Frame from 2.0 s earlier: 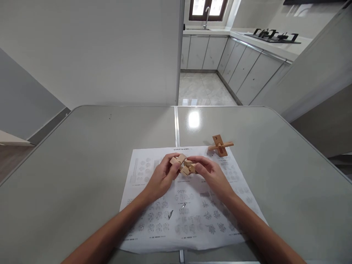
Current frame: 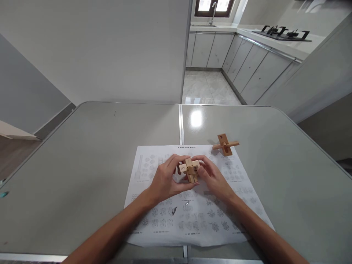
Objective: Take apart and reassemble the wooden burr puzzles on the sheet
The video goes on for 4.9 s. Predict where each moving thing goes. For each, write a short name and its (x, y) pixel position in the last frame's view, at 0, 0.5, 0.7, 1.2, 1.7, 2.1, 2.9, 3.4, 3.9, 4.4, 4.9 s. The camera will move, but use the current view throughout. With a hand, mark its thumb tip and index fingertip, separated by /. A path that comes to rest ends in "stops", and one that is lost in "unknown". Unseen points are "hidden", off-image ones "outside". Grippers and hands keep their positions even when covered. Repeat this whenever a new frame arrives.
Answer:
light wooden block burr puzzle: (189, 169) (188, 169) (189, 169) (193, 157) (206, 149) (209, 146) stops
flat brown notched wooden slat: (225, 144) (225, 144) (225, 144) (225, 144) (225, 144) (225, 144) (225, 143) (225, 143) (230, 141) (189, 159) (185, 162)
flat brown notched wooden slat: (223, 139) (223, 139) (223, 139) (223, 139) (223, 139) (223, 139) (223, 138) (223, 138) (231, 139) (188, 160) (183, 165)
flat brown slotted wooden slat: (228, 144) (228, 144) (228, 144) (228, 144) (228, 144) (228, 144) (228, 144) (228, 144) (230, 143) (190, 157) (185, 160)
left hand: (198, 184)/(192, 160) (195, 180)/(192, 157) (196, 181)/(194, 157) (189, 166)/(184, 147) (183, 160)/(182, 150) (182, 160)/(182, 152) (184, 161)/(185, 160) (184, 161)/(185, 160) (185, 161)/(186, 162) (185, 165)/(181, 148) (187, 173)/(185, 148)
right hand: (197, 164)/(190, 162) (195, 162)/(193, 171) (195, 161)/(190, 171) (199, 156)/(200, 171) (208, 150)/(205, 156) (211, 147)/(205, 152) (225, 144)/(226, 161) (226, 145)/(227, 153) (220, 147)/(212, 160) (194, 167)/(191, 179) (190, 173)/(196, 185)

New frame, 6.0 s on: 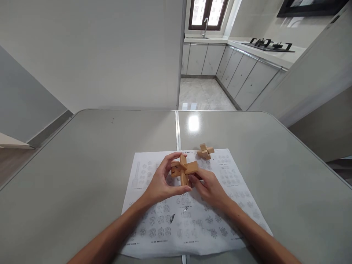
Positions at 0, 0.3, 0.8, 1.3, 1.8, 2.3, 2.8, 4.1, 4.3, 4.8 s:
right hand: (190, 175)/(191, 184) (189, 174)/(186, 177) (194, 166)/(190, 167) (194, 167)/(190, 169) (196, 166)/(192, 169) (200, 163)/(192, 162) (194, 168)/(190, 169) (192, 172)/(189, 173) (193, 171)/(189, 173) (189, 173)/(186, 176)

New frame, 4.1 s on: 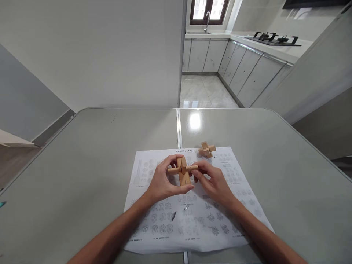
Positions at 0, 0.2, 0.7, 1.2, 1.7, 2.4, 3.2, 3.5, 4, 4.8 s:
flat brown notched wooden slat: (183, 170) (183, 168) (183, 168) (180, 166) (180, 172) (160, 204) (157, 210) (156, 210) (157, 216) (156, 217)
flat brown notched wooden slat: (184, 175) (183, 173) (181, 172) (178, 171) (181, 176) (161, 208) (157, 213) (156, 214) (157, 218) (157, 221)
flat brown slotted wooden slat: (182, 169) (182, 168) (180, 168) (179, 165) (178, 173) (155, 204) (153, 210) (152, 210) (153, 215) (152, 216)
left hand: (192, 187)/(184, 159) (191, 185)/(185, 159) (191, 186)/(183, 156) (188, 182)/(184, 152) (188, 192)/(185, 152) (171, 240)/(158, 181) (164, 236)/(157, 188) (164, 250)/(153, 183) (163, 238)/(158, 190) (162, 240)/(158, 193)
right hand: (193, 170)/(190, 171) (193, 169)/(190, 171) (190, 171)/(187, 174) (187, 171)/(184, 172) (186, 166)/(185, 166) (168, 193)/(166, 200) (165, 200)/(162, 204) (165, 201)/(163, 206) (165, 209)/(163, 209) (165, 208)/(163, 210)

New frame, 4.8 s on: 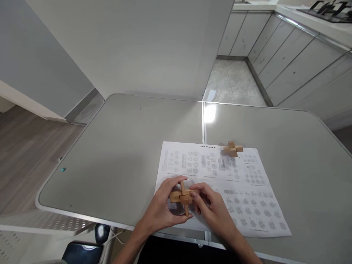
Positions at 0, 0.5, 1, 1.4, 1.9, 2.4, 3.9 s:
flat brown notched wooden slat: (185, 198) (185, 197) (183, 195) (181, 200) (181, 198) (180, 208) (191, 199)
flat brown notched wooden slat: (185, 201) (185, 199) (183, 201) (183, 207) (184, 205) (182, 211) (174, 200)
flat brown slotted wooden slat: (181, 197) (182, 195) (182, 196) (181, 202) (183, 200) (181, 211) (174, 202)
left hand: (188, 215)/(187, 179) (191, 214)/(187, 176) (190, 241)/(172, 172) (189, 242)/(180, 180) (188, 232)/(181, 182) (186, 240)/(181, 184) (179, 217)/(171, 178)
right hand: (192, 193)/(189, 193) (191, 189)/(188, 192) (195, 200)/(190, 196) (196, 207)/(188, 201) (198, 204)/(189, 201) (196, 214)/(188, 210) (193, 208)/(189, 180)

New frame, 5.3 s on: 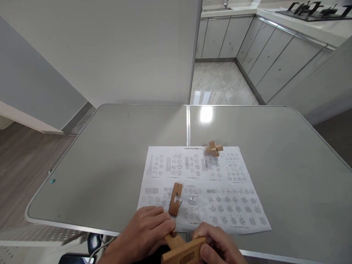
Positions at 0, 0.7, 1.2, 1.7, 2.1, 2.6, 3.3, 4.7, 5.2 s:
flat brown notched wooden slat: (175, 199) (175, 199) (175, 199) (175, 199) (177, 196) (160, 166) (154, 151) (151, 153) (151, 153)
flat brown notched wooden slat: (173, 240) (164, 194) (167, 194) (167, 193) (171, 188) (154, 162) (149, 148) (145, 151) (145, 151)
flat brown slotted wooden slat: (184, 254) (192, 213) (184, 204) (183, 203) (184, 200) (166, 167) (158, 153) stops
left hand: (174, 233)/(173, 237) (160, 200)/(161, 205) (165, 199)/(162, 202) (165, 205)/(163, 194) (179, 208)/(177, 185) (163, 175)/(163, 159) (156, 163)/(152, 147) (145, 177)/(142, 168) (145, 177)/(143, 170)
right hand: (200, 246)/(192, 253) (199, 201)/(198, 210) (188, 192)/(188, 194) (190, 195)/(189, 189) (197, 202)/(193, 191) (197, 201)/(193, 193) stops

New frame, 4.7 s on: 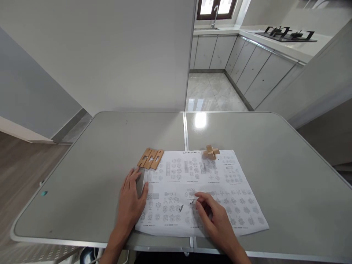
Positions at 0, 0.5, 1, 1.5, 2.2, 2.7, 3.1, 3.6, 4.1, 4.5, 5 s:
light wooden block burr puzzle: (211, 153) (211, 153) (210, 153) (202, 160) (182, 202) (184, 207) (184, 209) (183, 207) (184, 207) (183, 207) (178, 213)
left hand: (145, 183)/(142, 174) (145, 183)/(143, 177) (145, 183)/(143, 176) (145, 186)/(145, 178) (188, 222)/(182, 190) (193, 232)/(183, 194) (191, 223)/(182, 192) (190, 231)/(181, 197) (191, 226)/(187, 205) (188, 221)/(185, 205) (175, 220)/(186, 202)
right hand: (198, 203)/(194, 198) (197, 203)/(193, 198) (212, 157)/(206, 160) (204, 161)/(205, 171) (191, 203)/(198, 219) (191, 209)/(207, 222) (193, 199)/(198, 218) (193, 206)/(188, 203) (196, 206)/(193, 204) (193, 204)/(192, 204) (178, 230)/(172, 191)

